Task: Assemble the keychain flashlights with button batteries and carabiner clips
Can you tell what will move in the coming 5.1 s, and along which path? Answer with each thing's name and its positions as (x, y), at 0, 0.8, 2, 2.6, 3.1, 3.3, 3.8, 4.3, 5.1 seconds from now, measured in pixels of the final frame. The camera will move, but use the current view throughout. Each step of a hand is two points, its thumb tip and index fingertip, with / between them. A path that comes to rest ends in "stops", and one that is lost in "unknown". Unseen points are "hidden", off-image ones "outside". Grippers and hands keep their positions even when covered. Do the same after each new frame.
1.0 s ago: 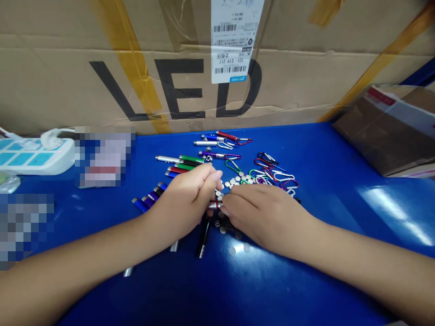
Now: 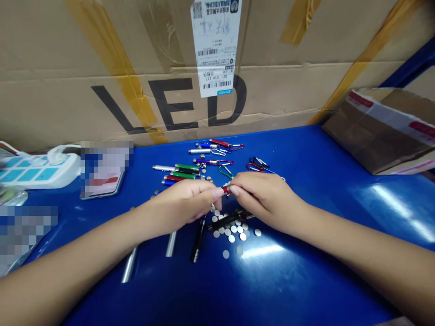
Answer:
red keychain flashlight: (223, 190) (218, 202) (217, 196) (214, 188) (206, 188) (208, 189) (216, 192) (213, 191) (215, 199)
red carabiner clip: hidden hidden hidden hidden (252, 170) (252, 169) (230, 187) (232, 191) (237, 179)
left hand: (225, 186)/(219, 208) (224, 201)/(213, 211) (223, 198)/(209, 205) (217, 190)/(211, 193) (207, 188)/(215, 179) (210, 190)/(218, 182) (218, 196)/(222, 193) (223, 192)/(210, 202) (226, 197)/(211, 211)
right hand: (230, 188)/(236, 201) (227, 196)/(246, 216) (228, 194)/(242, 206) (241, 171)/(248, 177) (259, 176)/(257, 177) (259, 174)/(258, 176) (229, 201)/(233, 194) (230, 193)/(230, 190) (238, 184)/(245, 185)

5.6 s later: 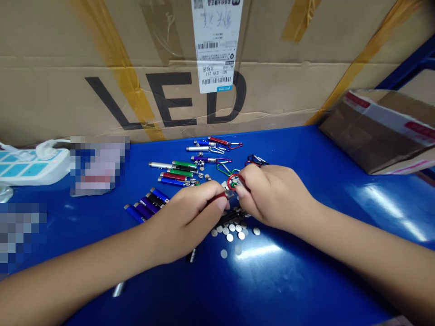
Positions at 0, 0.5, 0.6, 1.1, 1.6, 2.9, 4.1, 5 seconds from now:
red keychain flashlight: (219, 195) (219, 187) (218, 183) (199, 160) (210, 149) (208, 155) stops
red carabiner clip: (234, 182) (230, 186) (229, 180) (221, 162) (230, 150) (230, 156) stops
left hand: (225, 194)/(219, 214) (219, 186)/(216, 207) (218, 183)/(215, 202) (209, 158)/(211, 158) (213, 148)/(214, 146) (202, 150)/(203, 151) (181, 170)/(184, 171) (186, 170)/(188, 172)
right hand: (235, 184)/(240, 186) (236, 185)/(238, 189) (240, 180)/(242, 185) (240, 163)/(237, 164) (247, 155)/(244, 157) (246, 157)/(246, 161) (245, 159)/(245, 163) (236, 175)/(236, 173)

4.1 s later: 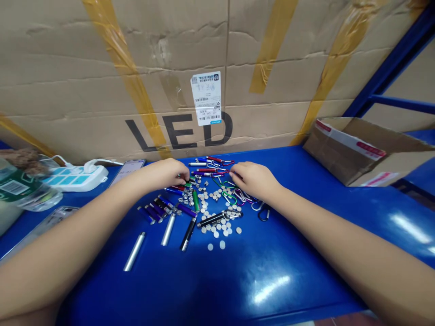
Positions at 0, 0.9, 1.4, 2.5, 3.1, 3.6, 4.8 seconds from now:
left hand: (183, 181)/(185, 183) (187, 182)/(188, 184) (205, 184)/(206, 180) (203, 187)/(203, 183) (203, 187)/(203, 182) (205, 191)/(207, 186) (205, 189)/(207, 182)
right hand: (232, 173)/(233, 176) (225, 185)/(226, 185) (219, 199)/(220, 196) (216, 188)/(215, 180) (216, 192)/(215, 194) (209, 189)/(214, 188) (218, 187)/(213, 187)

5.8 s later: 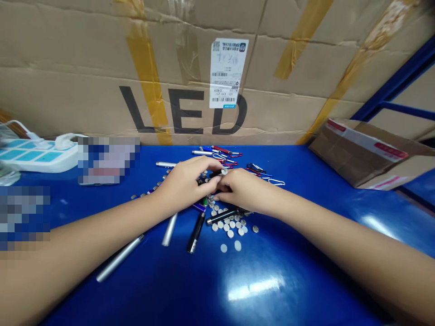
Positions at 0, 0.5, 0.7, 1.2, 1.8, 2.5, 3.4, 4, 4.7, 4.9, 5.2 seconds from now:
black keychain flashlight: (213, 175) (213, 174) (214, 177) (217, 183) (215, 181) (213, 175) (212, 180) (211, 167) (212, 168) (212, 167) (212, 172)
silver button battery: hidden hidden hidden hidden hidden (223, 191) (226, 175) hidden hidden hidden hidden
left hand: (217, 177)/(222, 171) (217, 176)/(222, 170) (219, 179)/(223, 173) (222, 187)/(228, 183) (221, 184)/(228, 180) (218, 177)/(221, 172) (219, 183)/(224, 179) (215, 171)/(217, 166) (216, 170)/(217, 163) (216, 171)/(217, 163) (218, 176)/(220, 169)
right hand: (218, 194)/(219, 200) (223, 194)/(221, 202) (232, 188)/(234, 192) (233, 183)/(236, 186) (238, 183)/(230, 185) (224, 192)/(225, 190) (228, 177)/(227, 176) (232, 179)/(230, 179) (214, 186)/(214, 185) (214, 186)/(215, 184) (234, 168)/(230, 166)

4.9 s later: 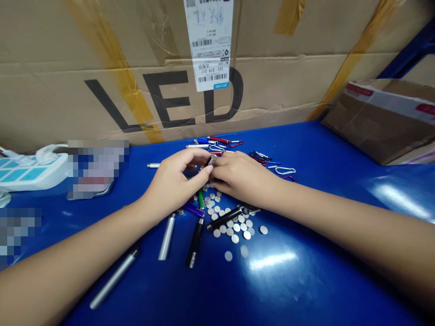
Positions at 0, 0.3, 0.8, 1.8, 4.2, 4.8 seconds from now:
black keychain flashlight: (207, 164) (207, 171) (211, 187) (208, 184) (208, 178) (206, 175)
left hand: (211, 168)/(212, 159) (214, 174)/(216, 166) (220, 191)/(226, 184) (217, 186)/(226, 177) (215, 179)/(223, 170) (212, 178)/(221, 168)
right hand: (212, 184)/(213, 181) (231, 163)/(227, 160) (230, 181)/(231, 179) (277, 136)/(262, 126) (263, 157)/(257, 158) (236, 198)/(228, 209)

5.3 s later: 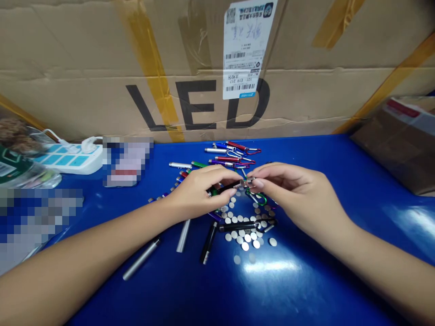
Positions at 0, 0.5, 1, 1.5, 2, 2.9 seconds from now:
silver flashlight end cap: (249, 182) (243, 183) (241, 188) (243, 193) (242, 197) (243, 190)
left hand: (234, 189)/(243, 182) (232, 187)/(243, 179) (236, 192)/(244, 186) (239, 196)/(248, 191) (242, 197)/(247, 200) (235, 197)/(245, 196)
right hand: (254, 180)/(252, 177) (250, 183)/(247, 185) (250, 190)/(249, 197) (261, 195)/(255, 203) (249, 196)/(255, 207) (246, 187)/(254, 210)

